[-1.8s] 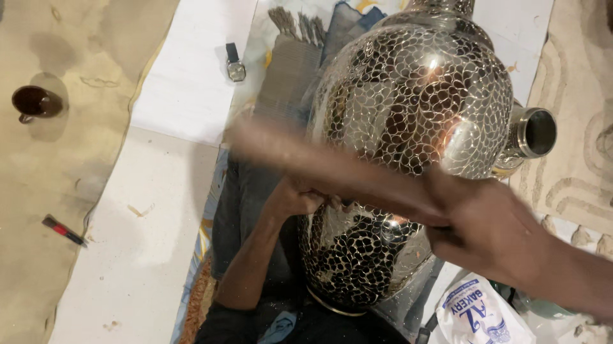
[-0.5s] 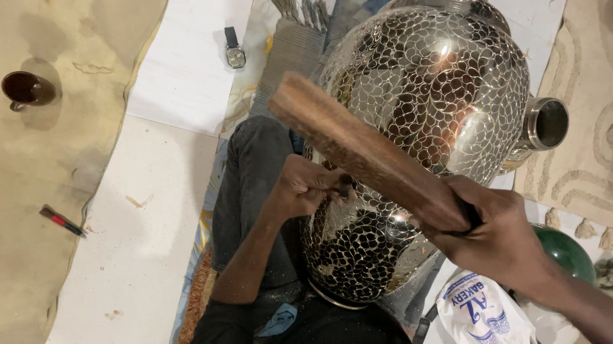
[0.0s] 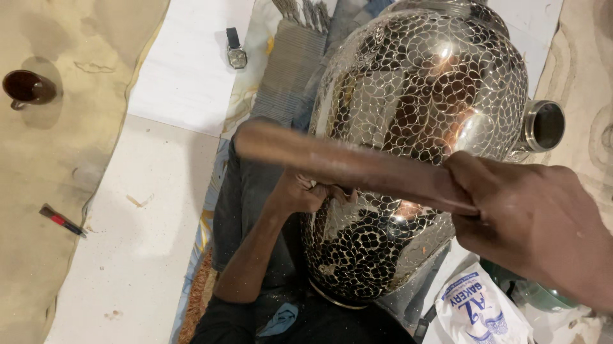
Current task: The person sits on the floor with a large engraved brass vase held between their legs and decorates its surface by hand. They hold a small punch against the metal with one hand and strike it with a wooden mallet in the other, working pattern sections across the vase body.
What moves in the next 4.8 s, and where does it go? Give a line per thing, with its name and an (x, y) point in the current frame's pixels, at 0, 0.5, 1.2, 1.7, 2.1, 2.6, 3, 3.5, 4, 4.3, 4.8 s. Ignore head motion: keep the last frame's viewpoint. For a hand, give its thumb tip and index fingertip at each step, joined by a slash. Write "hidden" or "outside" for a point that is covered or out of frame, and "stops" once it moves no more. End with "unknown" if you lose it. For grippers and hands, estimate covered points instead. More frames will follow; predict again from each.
wooden mallet stick: (354, 168) (353, 143) (352, 124) (362, 131) (352, 159) (357, 151) (362, 126) (395, 92) (358, 123) (358, 156) (467, 103)
small metal punch: (349, 192) (351, 183) (353, 183) (358, 175) (353, 187) (352, 183) (356, 177) (358, 176) (358, 178) (351, 185) (358, 158)
left hand: (340, 185)/(352, 181) (334, 185)/(348, 180) (327, 187)/(350, 185) (344, 174)/(356, 169) (341, 181)/(355, 175) (339, 178)/(356, 173) (340, 179)/(353, 179) (346, 176)/(358, 171) (337, 178)/(355, 176) (334, 179)/(353, 172) (348, 173)/(363, 155)
right hand: (466, 212)/(457, 199) (461, 213)/(461, 197) (453, 209)/(452, 192) (451, 207)/(450, 177) (465, 208)/(460, 195) (459, 213)/(459, 190) (453, 203)/(458, 184) (450, 188)/(460, 180) (446, 199)/(449, 187) (463, 204)/(462, 189) (438, 225)/(446, 204)

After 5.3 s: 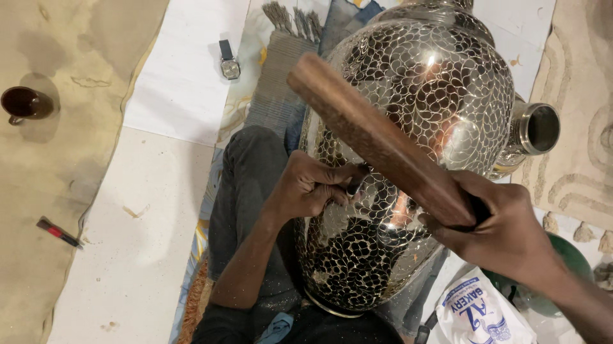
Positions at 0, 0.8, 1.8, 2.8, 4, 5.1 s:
wooden mallet stick: (381, 141) (361, 155) (385, 137) (343, 171) (329, 177) (334, 177)
small metal punch: (357, 180) (355, 187) (360, 185) (344, 201) stops
left hand: (335, 177)/(361, 172) (343, 178)/(359, 179) (341, 188)/(360, 175) (336, 193)/(347, 181) (339, 197)/(349, 193) (335, 194)/(350, 198)
right hand: (437, 227)/(434, 187) (462, 213)/(461, 197) (446, 227)/(448, 204) (472, 213)/(459, 202) (441, 212)/(432, 199) (443, 208)/(434, 199)

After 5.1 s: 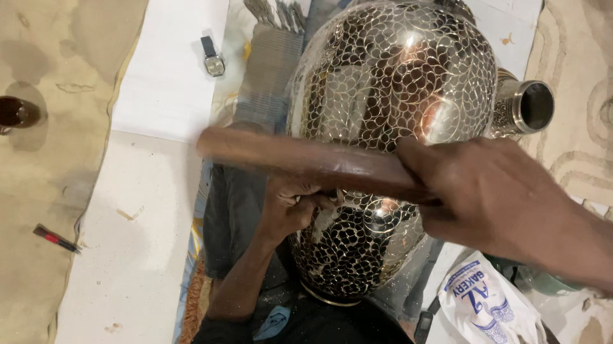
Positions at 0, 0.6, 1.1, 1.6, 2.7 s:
wooden mallet stick: (318, 165) (306, 141) (320, 162) (322, 156) (337, 161)
right hand: (429, 190)/(419, 181) (417, 200)/(411, 188) (435, 197)/(431, 186) (435, 205)/(429, 195) (456, 220)/(457, 202)

